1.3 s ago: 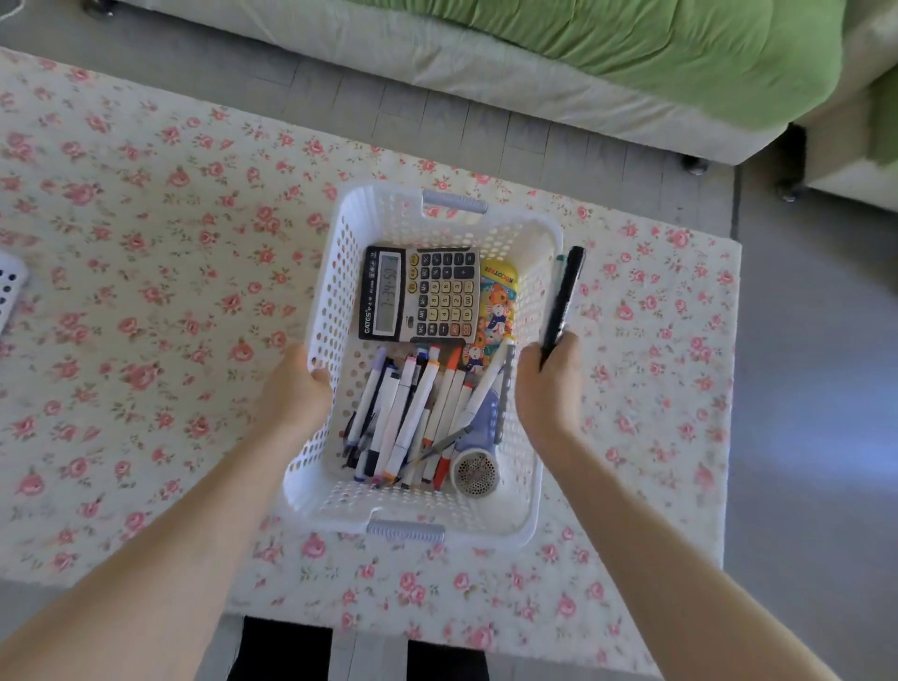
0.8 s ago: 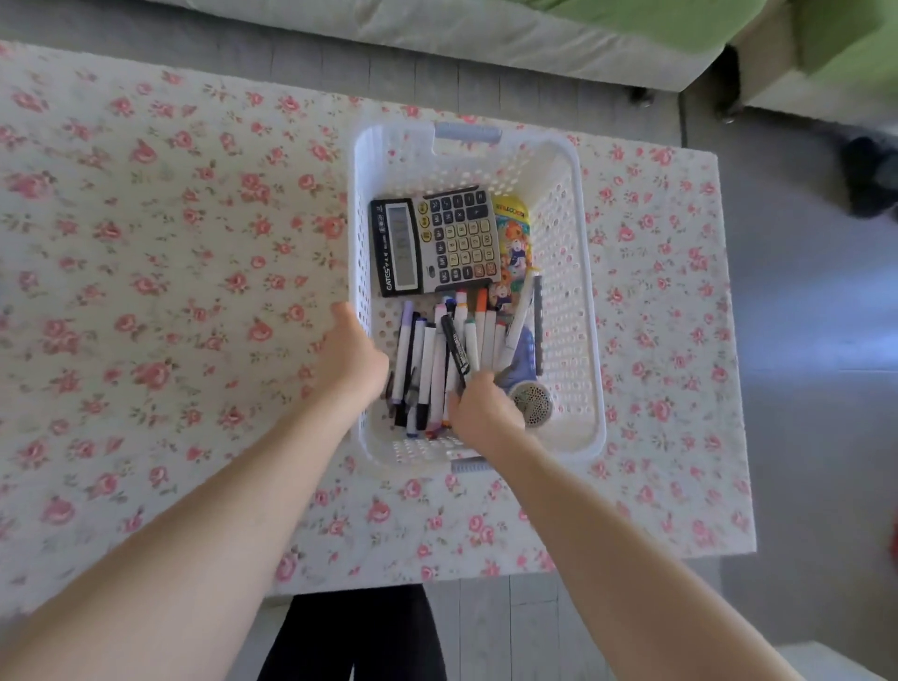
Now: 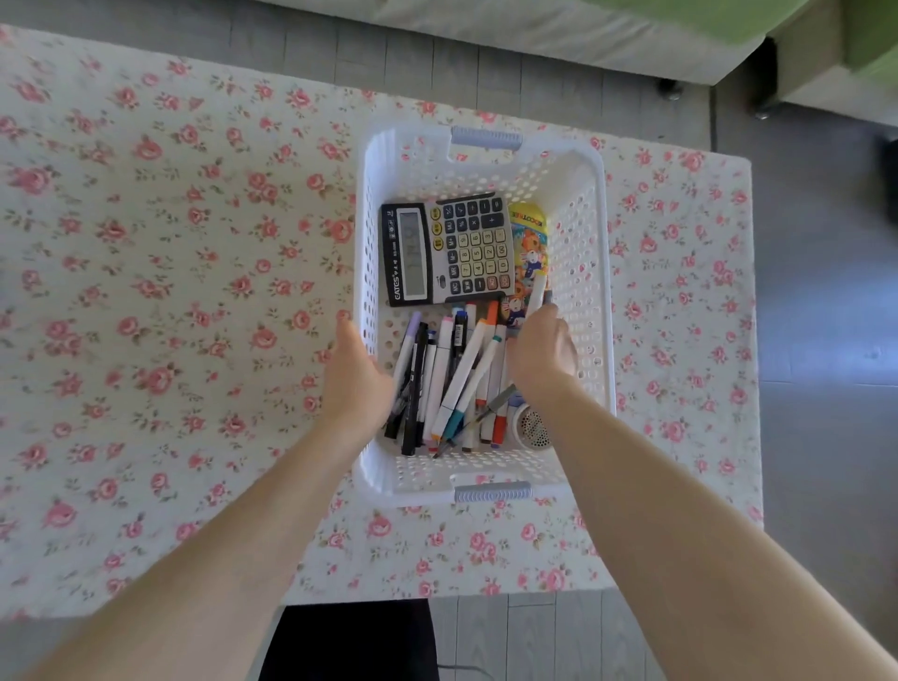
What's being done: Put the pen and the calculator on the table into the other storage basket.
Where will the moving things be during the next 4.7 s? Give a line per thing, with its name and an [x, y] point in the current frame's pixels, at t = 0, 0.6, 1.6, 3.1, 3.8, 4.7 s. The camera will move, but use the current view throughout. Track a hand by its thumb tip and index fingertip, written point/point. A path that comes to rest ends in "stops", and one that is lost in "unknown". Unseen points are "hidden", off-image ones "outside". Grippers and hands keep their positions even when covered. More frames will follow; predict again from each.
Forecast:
white marker with yellow ends: [533, 302] [454, 365] [410, 385] stops
slim gray pen: [549, 334] [549, 334] [557, 395] [434, 403] [423, 393] [423, 393]
left hand: [368, 358]/[349, 324] [366, 356]/[361, 328] [364, 353]/[362, 337] [365, 357]/[364, 333] stops
right hand: [526, 343]/[542, 324] [463, 378]/[491, 385] [544, 350]/[539, 334] [419, 392]/[445, 384] [439, 361]/[449, 340] [410, 392]/[437, 416]

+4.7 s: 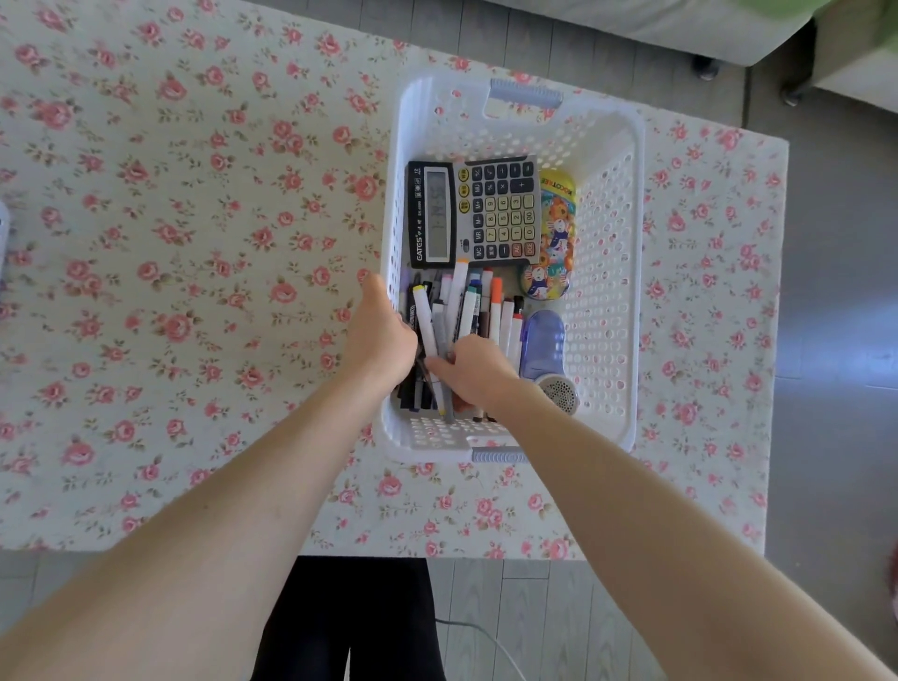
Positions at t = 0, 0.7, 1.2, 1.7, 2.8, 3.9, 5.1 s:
white perforated stationery basket: [511, 271] [510, 269] [507, 274] [440, 271] hidden outside [63, 409]
left hand: [390, 310]/[391, 288] [395, 303]/[386, 285] [392, 316]/[373, 276] [212, 293]/[189, 218] unknown
right hand: [428, 354]/[455, 379] [564, 277]/[558, 276] [608, 328]/[601, 313] [612, 348]/[603, 330] unknown

